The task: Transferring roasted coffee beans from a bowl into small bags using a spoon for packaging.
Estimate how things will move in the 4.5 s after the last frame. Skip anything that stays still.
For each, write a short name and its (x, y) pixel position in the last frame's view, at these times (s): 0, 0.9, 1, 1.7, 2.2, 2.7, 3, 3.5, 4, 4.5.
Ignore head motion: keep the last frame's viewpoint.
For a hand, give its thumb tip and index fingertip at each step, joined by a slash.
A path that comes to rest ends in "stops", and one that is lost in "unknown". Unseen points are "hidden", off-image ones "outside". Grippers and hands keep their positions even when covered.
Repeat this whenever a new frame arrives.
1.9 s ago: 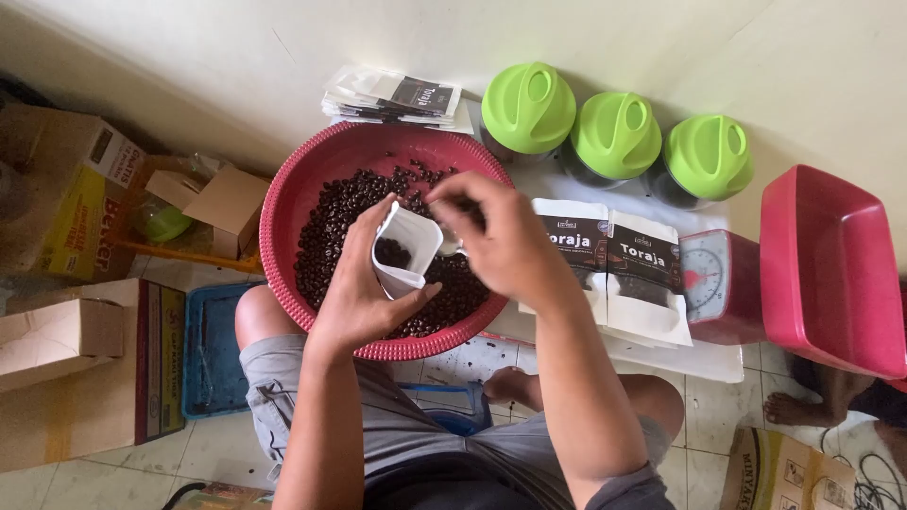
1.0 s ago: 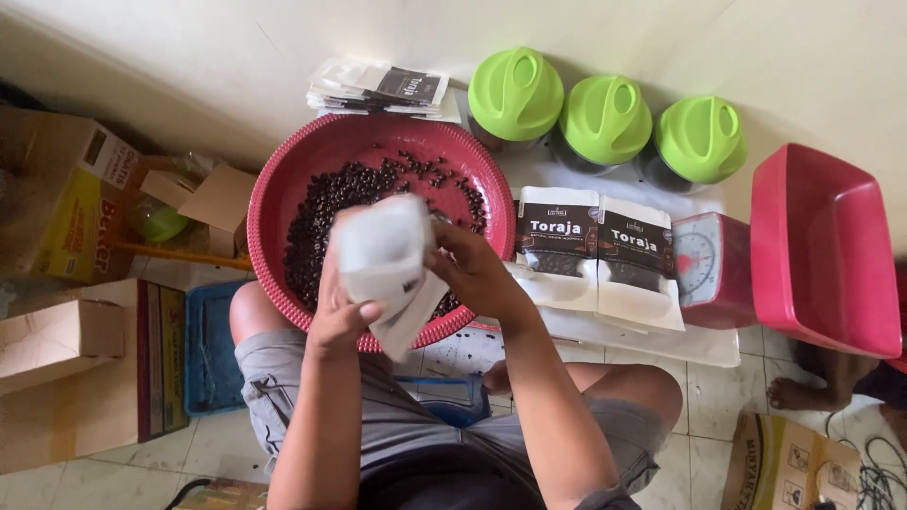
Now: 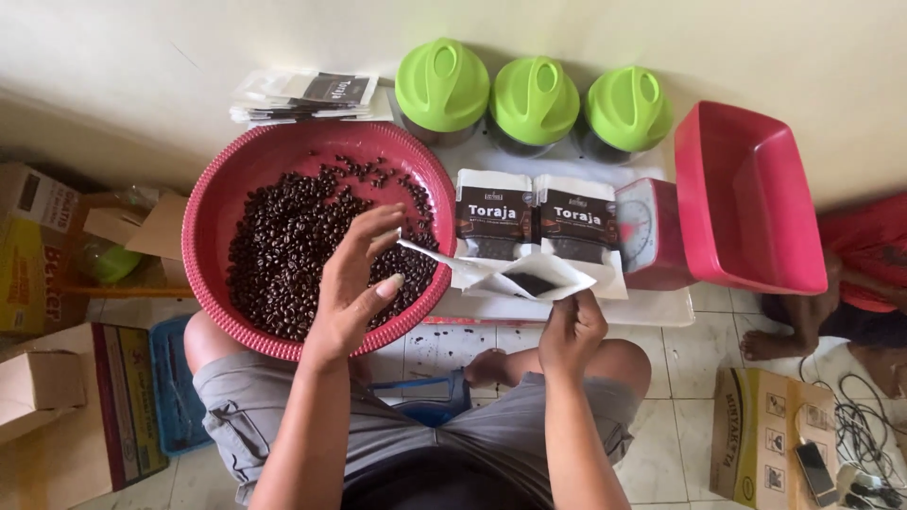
white coffee pouch with window: (517, 278) (508, 287) (519, 290) (510, 287) (505, 284) (514, 291) (514, 292) (513, 289) (494, 274) (480, 277)
left hand: (397, 281)/(402, 214) (426, 287)/(431, 234) (421, 283)/(426, 234) (419, 281)/(426, 230) (436, 285)/(442, 234) (443, 287)/(450, 236) (444, 288)/(454, 242) (449, 285)/(456, 238) (489, 299)/(481, 295) (487, 297)/(466, 297)
right hand: (571, 295)/(553, 296) (559, 319)/(551, 305) (564, 318)/(557, 302) (558, 312)/(541, 306) (546, 309)/(535, 301) (560, 313)/(549, 296) (565, 318)/(553, 303) (556, 311)/(538, 314) (530, 292)/(524, 319) (478, 281)/(480, 298)

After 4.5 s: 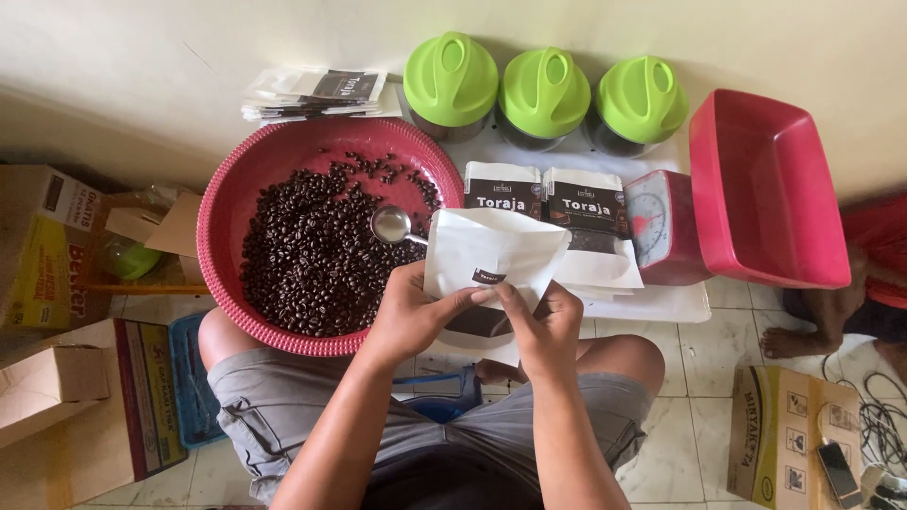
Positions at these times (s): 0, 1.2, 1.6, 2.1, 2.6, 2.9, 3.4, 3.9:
white coffee pouch with window: (489, 276) (485, 313) (486, 312) (498, 307) (502, 308) (511, 321) stops
left hand: (495, 297)/(475, 296) (490, 301)/(473, 310) (486, 297)/(474, 306) (477, 297)/(465, 298) (482, 301)/(466, 305) (501, 314)/(488, 311) (486, 309)/(467, 314) (483, 306)/(471, 307)
right hand: (487, 280)/(488, 298) (497, 295)/(492, 305) (497, 295)/(492, 301) (542, 295)/(539, 294) (549, 296)/(546, 300) (510, 308)/(512, 315) (534, 308)/(536, 316) (561, 310)/(551, 319)

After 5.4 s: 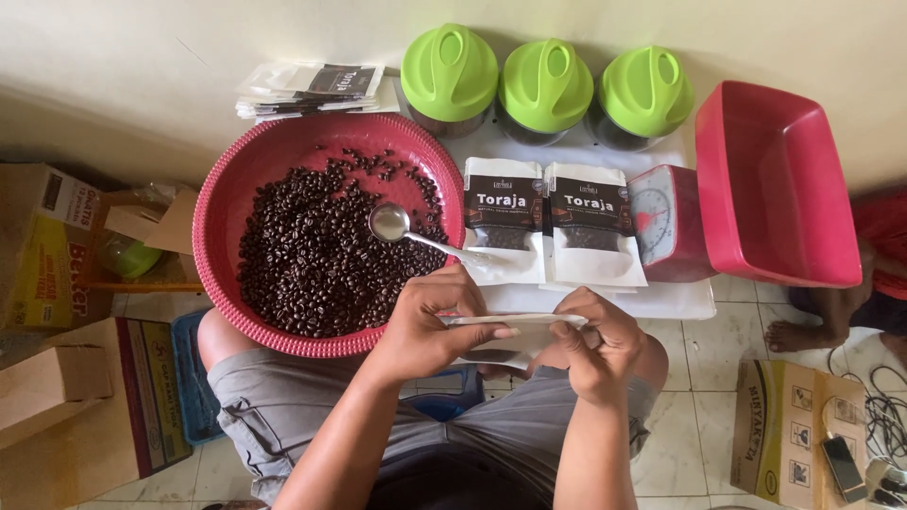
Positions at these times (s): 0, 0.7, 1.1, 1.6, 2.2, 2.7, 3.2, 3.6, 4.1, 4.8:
white coffee pouch with window: (513, 333) (521, 335) (518, 340) (518, 327) (518, 321) (521, 335) (517, 332) (523, 329) (520, 333) (514, 310)
left hand: (511, 333)/(481, 335) (493, 325)/(463, 329) (516, 345)/(504, 345) (507, 329)/(486, 334) (486, 318)/(469, 322) (514, 339)/(507, 334) (495, 324)/(482, 322) (490, 323)/(475, 322) (511, 332)/(499, 327) (481, 309)/(464, 309)
right hand: (558, 318)/(554, 326) (566, 328)/(562, 333) (508, 339)/(516, 340) (549, 320)/(558, 327) (563, 319)/(561, 326) (513, 336)/(513, 336) (573, 319)/(569, 320) (558, 321)/(556, 319) (516, 329)/(521, 333) (577, 311)/(567, 315)

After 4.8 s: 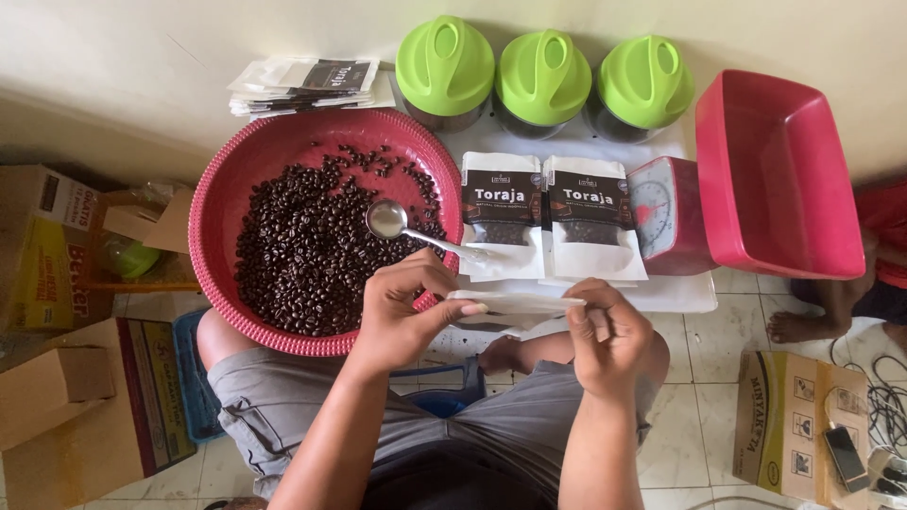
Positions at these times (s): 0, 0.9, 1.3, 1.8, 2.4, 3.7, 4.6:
white coffee pouch with window: (513, 306) (513, 262) (509, 248) (527, 212) (581, 182) stops
metal spoon: (425, 238) hidden hidden hidden hidden (397, 226) (360, 211)
left hand: (479, 306)/(461, 306) (513, 323)/(508, 292) (510, 318)/(501, 292) (482, 277)/(469, 234) (461, 257)/(458, 222) (300, 271)/(270, 248) (295, 264)/(261, 238)
right hand: (576, 307)/(567, 311) (511, 306)/(509, 301) (515, 303)/(511, 300) (577, 286)/(581, 277) (616, 284)/(645, 274) (442, 245)/(452, 243) (388, 220)/(384, 220)

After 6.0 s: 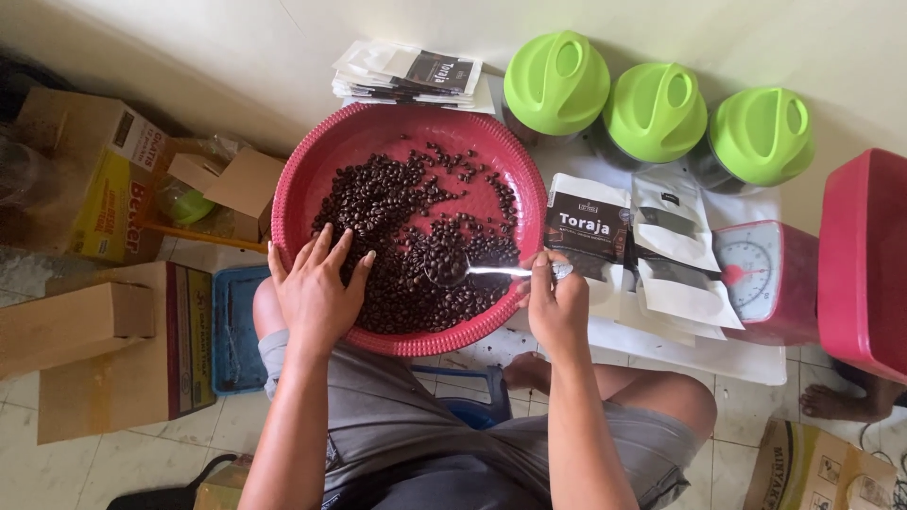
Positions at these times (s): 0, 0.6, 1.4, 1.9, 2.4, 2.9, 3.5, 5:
metal spoon: (496, 271) (508, 265) (508, 270) (511, 267) (519, 266) (518, 268) (521, 276) (817, 349)
left hand: (372, 257)/(351, 233) (372, 257)/(349, 234) (371, 257)/(350, 233) (373, 258)/(351, 234) (372, 258)/(350, 234) (373, 259)/(351, 234) (371, 257)/(347, 229) (556, 329)/(554, 280)
right hand: (539, 254)/(519, 267) (554, 257)/(535, 263) (552, 259)/(535, 266) (556, 261)/(538, 266) (567, 261)/(546, 265) (567, 266)/(545, 270) (572, 276)/(551, 279) outside/(876, 393)

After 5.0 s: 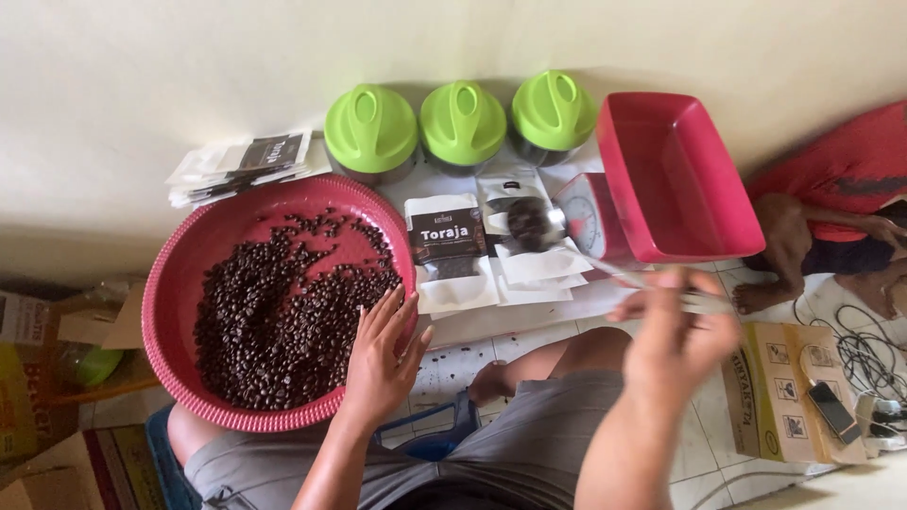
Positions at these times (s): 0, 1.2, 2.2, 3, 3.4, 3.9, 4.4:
metal spoon: (602, 265) (573, 235) (329, 313) (343, 300) (341, 303) stops
left hand: (430, 335)/(416, 293) (311, 334)/(289, 308) (284, 338)/(266, 323) (285, 340)/(266, 326) (286, 342)/(267, 327) (288, 347)/(271, 334) (291, 349)/(273, 337)
right hand: (668, 272)/(654, 281) (630, 296)/(625, 279) (354, 286)/(350, 303) (374, 284)/(367, 298) (371, 288)/(364, 301) stops

